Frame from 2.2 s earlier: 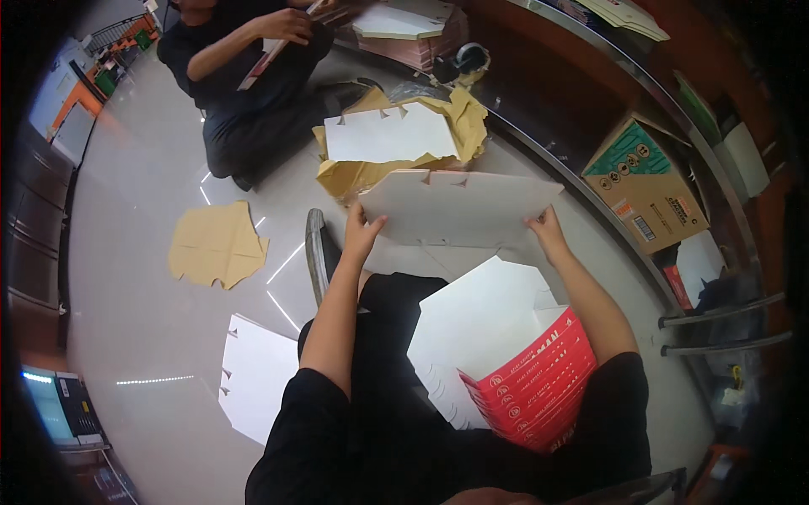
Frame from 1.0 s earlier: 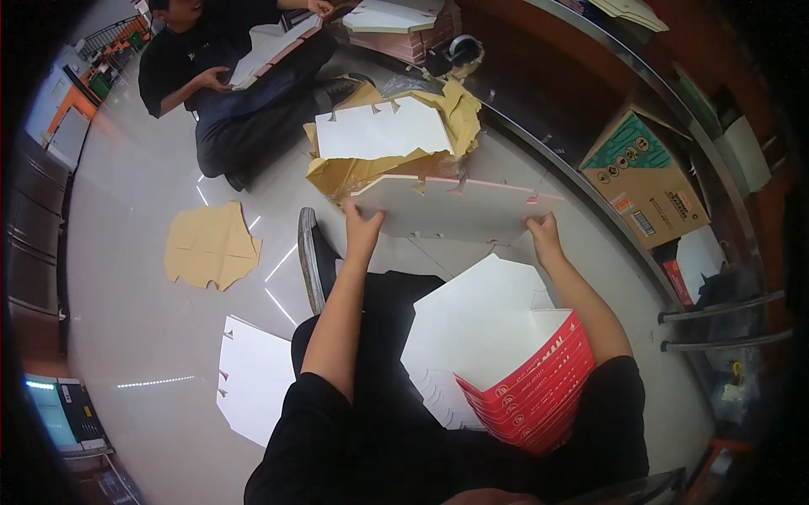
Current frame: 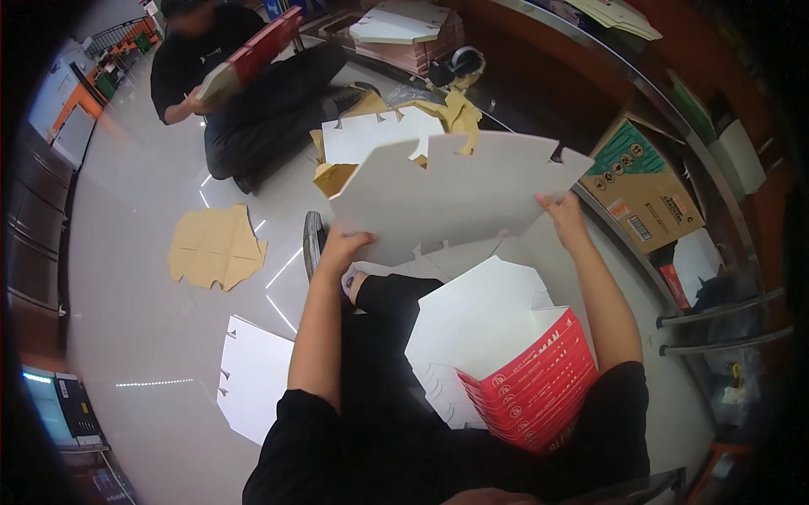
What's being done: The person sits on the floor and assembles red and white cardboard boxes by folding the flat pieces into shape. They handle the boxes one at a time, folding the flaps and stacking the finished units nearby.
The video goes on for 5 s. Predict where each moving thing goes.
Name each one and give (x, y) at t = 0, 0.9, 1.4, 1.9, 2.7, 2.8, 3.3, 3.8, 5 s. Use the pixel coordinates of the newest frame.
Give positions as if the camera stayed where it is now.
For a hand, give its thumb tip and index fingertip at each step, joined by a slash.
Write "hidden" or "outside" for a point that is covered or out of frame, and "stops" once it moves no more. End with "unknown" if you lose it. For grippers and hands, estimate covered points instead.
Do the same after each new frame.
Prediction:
stack of flat red and white box blanks: (453, 199) (445, 171) (377, 186) (360, 181) (343, 214) (338, 221) (348, 402) (322, 351) (479, 271)
left hand: (372, 232)/(371, 215) (377, 332)/(362, 283) (212, 307)/(183, 298) (321, 267)/(294, 238) (275, 319)/(247, 270) (267, 317)/(237, 274) (260, 358)/(251, 341) (236, 350)/(244, 320) (425, 239)/(427, 227)
right hand: (536, 196)/(537, 185) (474, 262)/(485, 202) (508, 223)/(502, 185) (596, 213)/(517, 161) (469, 248)/(466, 205) (460, 255)/(460, 215) (405, 339)/(384, 289) (400, 317)/(382, 278) (525, 235)/(517, 228)

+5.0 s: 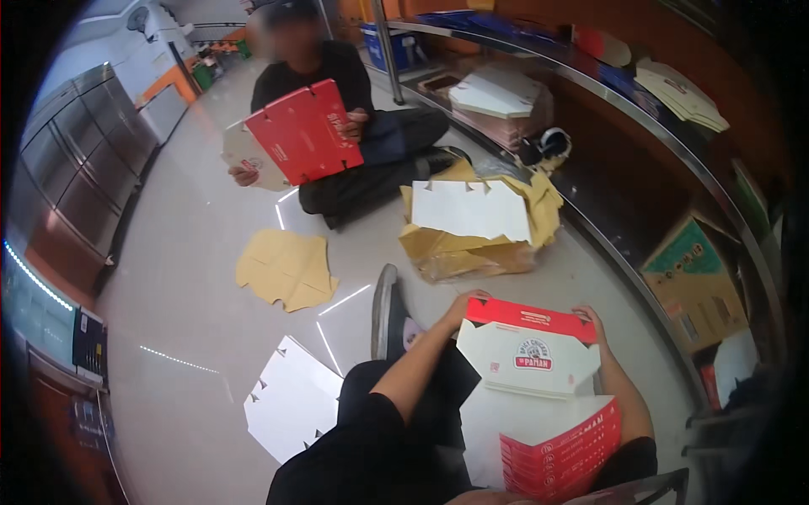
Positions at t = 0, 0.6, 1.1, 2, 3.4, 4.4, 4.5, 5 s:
stack of flat red and white box blanks: (528, 347) (509, 230) (480, 229) (392, 334) (339, 395) (307, 413) (295, 420) (308, 418)
left hand: (484, 309)/(488, 298) (430, 262)/(406, 214) (391, 338)/(416, 299) (316, 390)/(321, 355) (240, 389)/(258, 385) (239, 402)/(256, 405) (239, 406)/(258, 407) (268, 417)/(266, 386)
right hand: (578, 317)/(571, 310) (585, 256)/(589, 232) (557, 310)/(561, 275) (549, 321)/(582, 240) (469, 401)/(475, 382) (344, 409)/(293, 370) (347, 403)/(307, 369) (344, 387)/(342, 383)

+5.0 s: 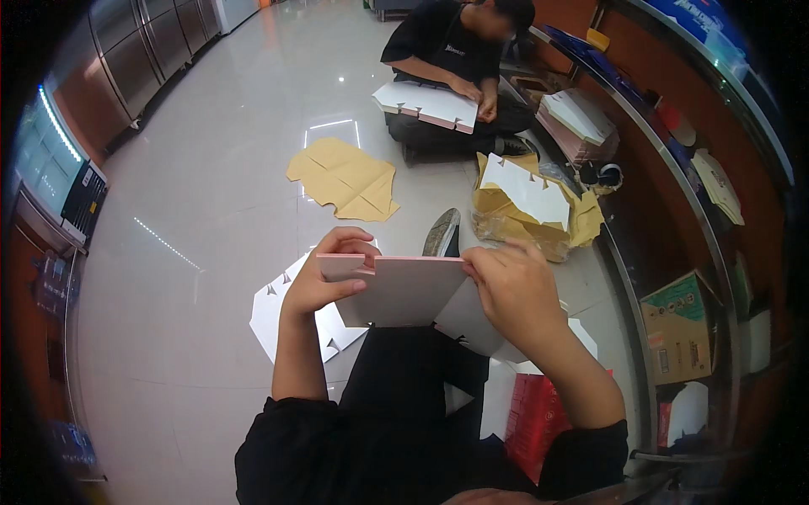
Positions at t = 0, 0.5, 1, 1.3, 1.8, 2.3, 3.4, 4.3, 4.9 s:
stack of flat red and white box blanks: (417, 293) (422, 284) (372, 241) (446, 263) (360, 266) (421, 264) (419, 278) (423, 288) (440, 271)
left hand: (367, 285)/(372, 255) (373, 268)/(371, 252) (346, 223)/(332, 199) (362, 273)/(366, 248) (330, 242)/(329, 223) (370, 294)/(376, 277) (356, 260)/(359, 241) (378, 279)/(380, 259) (354, 264)/(351, 239)
right hand: (475, 268)/(474, 264) (473, 258)/(473, 251) (453, 299)/(435, 277) (520, 239)/(514, 227) (448, 308)/(429, 286) (420, 233)/(413, 203) (401, 275)/(392, 244) (397, 232)/(408, 238) (381, 223)/(397, 242)

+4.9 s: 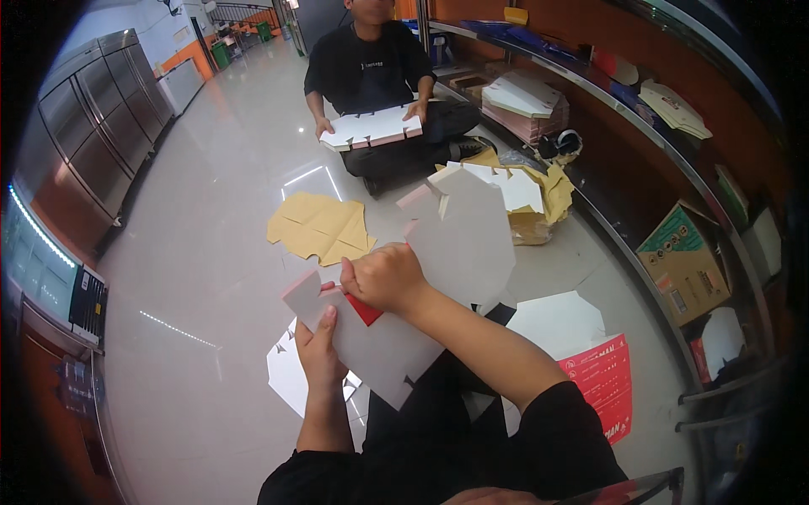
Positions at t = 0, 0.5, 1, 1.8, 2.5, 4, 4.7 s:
stack of flat red and white box blanks: (411, 290) (385, 303) (394, 323) (395, 316) (407, 315) (428, 348) (431, 362)
left hand: (330, 305)/(324, 284) (307, 298)/(312, 288) (375, 375)/(377, 367) (376, 368)/(370, 358) (374, 366)/(371, 356) (375, 379)/(372, 370) (375, 388)/(372, 377)
right hand: (344, 263)/(365, 276) (425, 375)/(387, 355) (416, 367)/(396, 359) (415, 360)/(409, 356) (409, 357)/(395, 318) (454, 307)/(443, 285) (453, 351)/(449, 327)

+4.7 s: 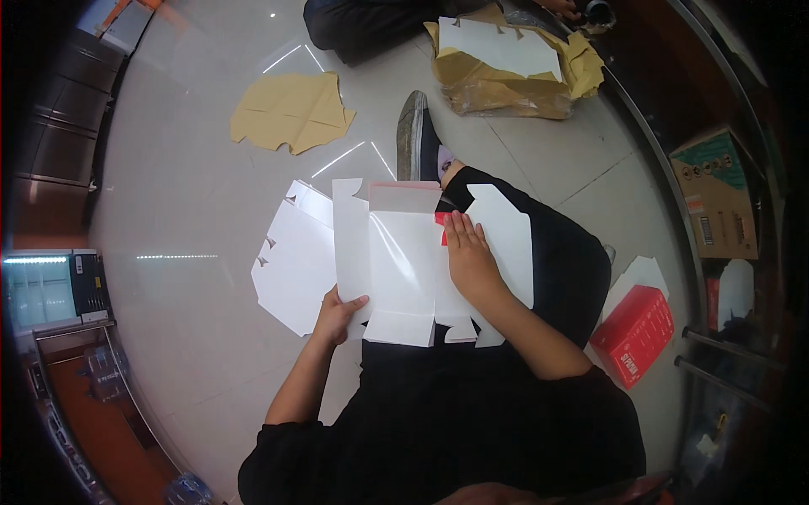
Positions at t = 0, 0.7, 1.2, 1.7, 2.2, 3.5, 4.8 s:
left hand: (367, 299)/(364, 283) (356, 283)/(345, 263) (348, 248)/(357, 242) (343, 259)/(351, 252) (345, 237)/(351, 220) (349, 336)/(363, 322) (354, 290)/(363, 273)
right hand: (456, 249)/(450, 219) (353, 208)/(343, 190) (351, 258)/(346, 240) (342, 289)/(318, 260) (380, 219)/(384, 200) (385, 196)/(387, 179) (402, 186)/(408, 170)

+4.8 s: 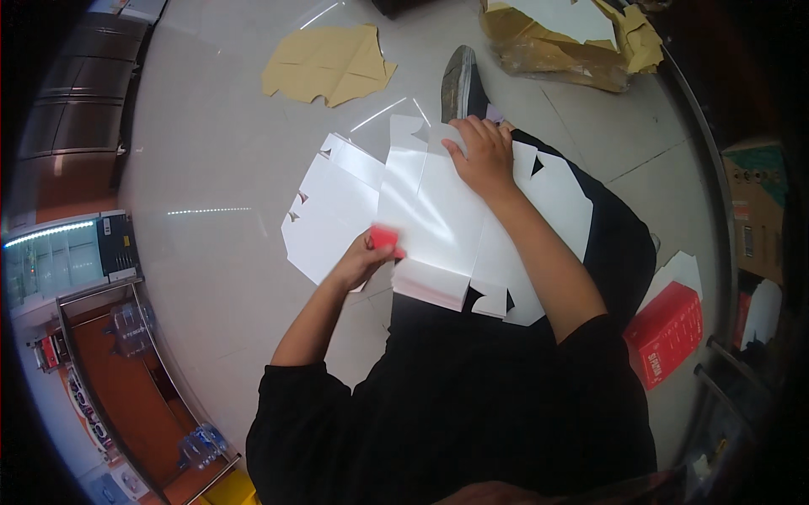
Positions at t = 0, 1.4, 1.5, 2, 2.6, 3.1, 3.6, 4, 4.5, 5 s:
stack of flat red and white box blanks: (470, 225) (356, 176) (356, 178) (346, 190) (311, 198) (334, 198) stops
nested stack of folded red and white boxes: (665, 323) (695, 291) (714, 269) (624, 138) stops
single red and white box blank: hidden hidden hidden hidden hidden (341, 184) (254, 155) (390, 101) (552, 184) (538, 184)
left hand: (387, 251)/(398, 233) (330, 226)/(343, 219) (331, 226)/(343, 219) (342, 240)/(341, 236) (379, 226)/(366, 212) (370, 217)/(371, 209) (242, 194)/(242, 185) (381, 165)/(359, 113) (553, 211)/(555, 154) (568, 227)/(546, 155)
right hand: (447, 143)/(454, 127) (691, 317)/(702, 316) (706, 302)/(714, 302) (637, 189)/(632, 178) (629, 218)/(626, 207) (626, 216)/(624, 204) unknown

